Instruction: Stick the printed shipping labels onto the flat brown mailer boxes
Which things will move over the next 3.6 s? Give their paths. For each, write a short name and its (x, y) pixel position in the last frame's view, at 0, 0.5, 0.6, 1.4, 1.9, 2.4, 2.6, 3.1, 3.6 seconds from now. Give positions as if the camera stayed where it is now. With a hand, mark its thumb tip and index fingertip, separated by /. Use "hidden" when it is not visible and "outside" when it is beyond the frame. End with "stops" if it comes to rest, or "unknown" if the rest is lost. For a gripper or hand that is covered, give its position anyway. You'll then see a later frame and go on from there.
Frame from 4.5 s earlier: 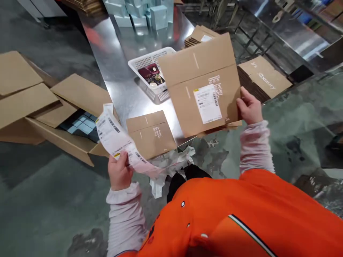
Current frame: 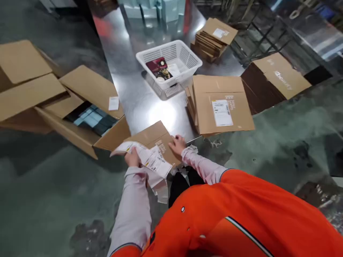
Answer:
strip of shipping labels: (148, 160) (191, 150) (204, 148) (291, 128) (307, 116) (294, 101) (304, 97) (292, 75) (303, 112)
flat brown mailer box: (155, 145) (218, 98) (217, 101) (224, 99) (224, 99) (224, 99) (224, 99) (224, 99) hidden
flat brown Sbeauty mailer box: (282, 74) (282, 74) (282, 74) (282, 74) (282, 74) (282, 74) (282, 74) (299, 62) (297, 85)
right hand: (169, 145)/(170, 137) (239, 101)/(240, 89) (239, 98)/(242, 91) (296, 124)/(283, 118) (312, 100)/(303, 101) (262, 69)/(258, 61) (277, 89)/(266, 82) (307, 69)/(296, 62) (306, 90)/(276, 96)

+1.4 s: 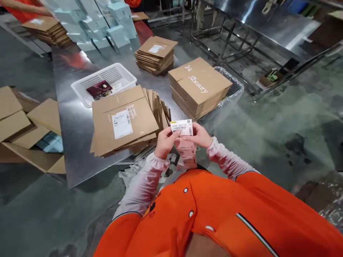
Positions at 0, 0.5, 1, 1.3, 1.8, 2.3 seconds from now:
strip of shipping labels: (184, 141) (216, 123) (223, 104) (220, 101) (190, 82) (181, 125)
flat brown Sbeauty mailer box: (200, 79) (200, 79) (200, 79) (200, 79) (204, 67) (142, 102)
left hand: (181, 133)/(180, 129) (210, 111)/(206, 118) (220, 98)/(216, 104) (224, 105)/(223, 113) (188, 82)/(185, 85) (182, 125)/(177, 128)
right hand: (182, 137)/(184, 129) (212, 106)/(210, 107) (188, 76)/(185, 69) (202, 95)/(191, 89) (220, 71)/(214, 65) (177, 101)/(163, 109)

